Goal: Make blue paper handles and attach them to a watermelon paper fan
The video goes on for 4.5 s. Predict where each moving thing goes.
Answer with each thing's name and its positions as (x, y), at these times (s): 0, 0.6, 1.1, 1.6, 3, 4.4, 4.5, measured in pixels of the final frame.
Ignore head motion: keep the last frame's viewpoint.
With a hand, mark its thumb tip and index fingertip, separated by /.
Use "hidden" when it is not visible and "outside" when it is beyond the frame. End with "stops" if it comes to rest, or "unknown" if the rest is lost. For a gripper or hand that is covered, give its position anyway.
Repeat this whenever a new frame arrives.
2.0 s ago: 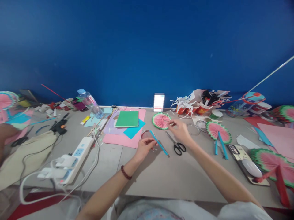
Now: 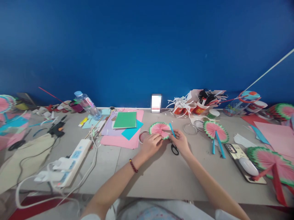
pleated watermelon paper fan: (160, 130) (161, 128) (156, 127) (152, 125) (156, 126) stops
rolled blue paper handle: (174, 135) (175, 130) (171, 136) (175, 138) (165, 135) stops
left hand: (162, 140)/(165, 139) (164, 137)/(173, 146) (155, 132)/(155, 129) (152, 129)/(151, 126) (154, 132)/(154, 127) stops
right hand: (169, 134)/(171, 131) (172, 130)/(172, 126) (166, 134)/(167, 131) (175, 134)/(169, 134) (166, 137)/(160, 131) (163, 138)/(159, 132) (163, 138)/(159, 132)

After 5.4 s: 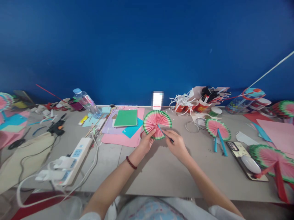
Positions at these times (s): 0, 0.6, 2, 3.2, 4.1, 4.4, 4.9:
pleated watermelon paper fan: (157, 124) (157, 124) (159, 126) (164, 130) (164, 132) (158, 127) (157, 126)
rolled blue paper handle: (166, 134) (166, 134) (168, 135) (172, 138) stops
left hand: (156, 129)/(155, 124) (156, 130)/(155, 125) (159, 132)/(157, 127) (162, 136)/(161, 130) (164, 136)/(161, 130) (157, 130)/(155, 126) (155, 129)/(154, 126)
right hand: (167, 137)/(160, 131) (166, 136)/(160, 130) (166, 135)/(163, 133) (170, 136)/(165, 134) (169, 136)/(165, 135) (168, 136)/(165, 131) (169, 136)/(165, 135)

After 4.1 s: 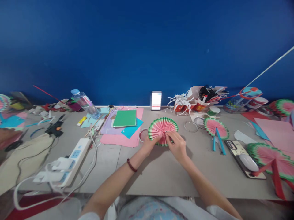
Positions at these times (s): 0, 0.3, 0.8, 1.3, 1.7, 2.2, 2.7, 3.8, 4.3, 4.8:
pleated watermelon paper fan: (163, 132) (157, 126) (156, 126) (154, 125) (153, 125) (156, 126) (159, 128) (162, 131) (163, 132) (159, 129)
left hand: (162, 136)/(160, 130) (156, 130)/(154, 126) (154, 129)/(153, 126) (153, 128)/(152, 125) (152, 127)/(151, 125) (155, 129)/(153, 125) (156, 131)/(156, 127) (159, 133)/(159, 130) (161, 134)/(161, 132) unknown

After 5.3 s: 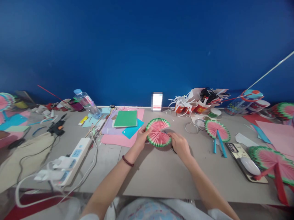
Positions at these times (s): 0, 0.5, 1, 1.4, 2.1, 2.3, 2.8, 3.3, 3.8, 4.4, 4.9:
pleated watermelon paper fan: (159, 132) (161, 130) (160, 130) (160, 129) (160, 127) (159, 128) (162, 132) (158, 128) (156, 127) (159, 120) (157, 121)
rolled blue paper handle: (170, 135) (171, 131) (169, 131) (170, 131) (173, 135) (171, 138) (171, 141) (169, 139) (170, 138) (174, 129) (169, 125)
left hand: (153, 128)/(153, 126) (157, 133)/(156, 130) (157, 133)/(154, 131) (155, 133)/(153, 131) (156, 131)/(156, 129) (154, 130)/(157, 128) (157, 132)/(159, 131) (153, 128)/(154, 127) (151, 127)/(151, 126) (153, 135)/(153, 137) (150, 133)/(153, 133)
right hand: (172, 136)/(167, 135) (175, 133)/(171, 131) (173, 134)/(169, 132) (174, 133)/(170, 132) (171, 134)/(167, 132) (168, 136)/(165, 133) (168, 137)/(163, 134) (167, 137)/(163, 135) (166, 136)/(163, 135) (174, 129)/(171, 130) (169, 124)/(166, 124)

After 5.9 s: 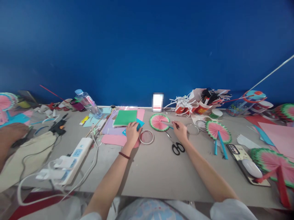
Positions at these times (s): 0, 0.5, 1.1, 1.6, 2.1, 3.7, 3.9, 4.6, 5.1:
small blue paper sheet: (133, 128) (133, 128) (148, 116) (152, 117) (157, 116) (155, 136) (155, 138) (154, 131) (152, 132)
left hand: (141, 128)/(140, 125) (139, 125)/(141, 126) (144, 113)/(141, 114) (145, 113)/(141, 113) (149, 116)/(144, 116) (159, 125)/(162, 128) (161, 125)/(167, 132) (163, 130)/(164, 127) (163, 127)/(163, 125)
right hand: (174, 123)/(171, 123) (175, 123)/(171, 123) (156, 125)/(156, 121) (160, 124)/(161, 123) (164, 120)/(163, 120) (164, 130)/(164, 134) (165, 129)/(161, 130) (166, 121)/(162, 123) (161, 125)/(160, 126)

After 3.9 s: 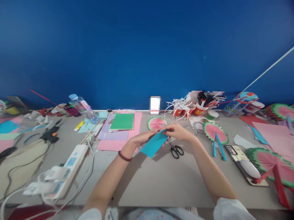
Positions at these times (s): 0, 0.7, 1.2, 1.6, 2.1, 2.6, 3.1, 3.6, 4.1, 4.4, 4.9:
small blue paper sheet: (154, 144) (153, 136) (151, 137) stops
left hand: (160, 129)/(166, 136) (162, 134)/(163, 130) (161, 131)/(161, 129) (157, 126)/(156, 127) (157, 126)/(157, 128) (158, 127)/(157, 129) (158, 127)/(158, 129) (159, 127)/(157, 129) (158, 127)/(157, 128) (157, 125)/(157, 128) (155, 125)/(154, 125)
right hand: (163, 132)/(159, 134) (164, 125)/(161, 127) (159, 129)/(158, 130) (161, 127)/(159, 123) (160, 127)/(159, 124) (160, 127)/(159, 124) (160, 128)/(159, 125) (160, 128)/(159, 125) (159, 127)/(160, 127) stops

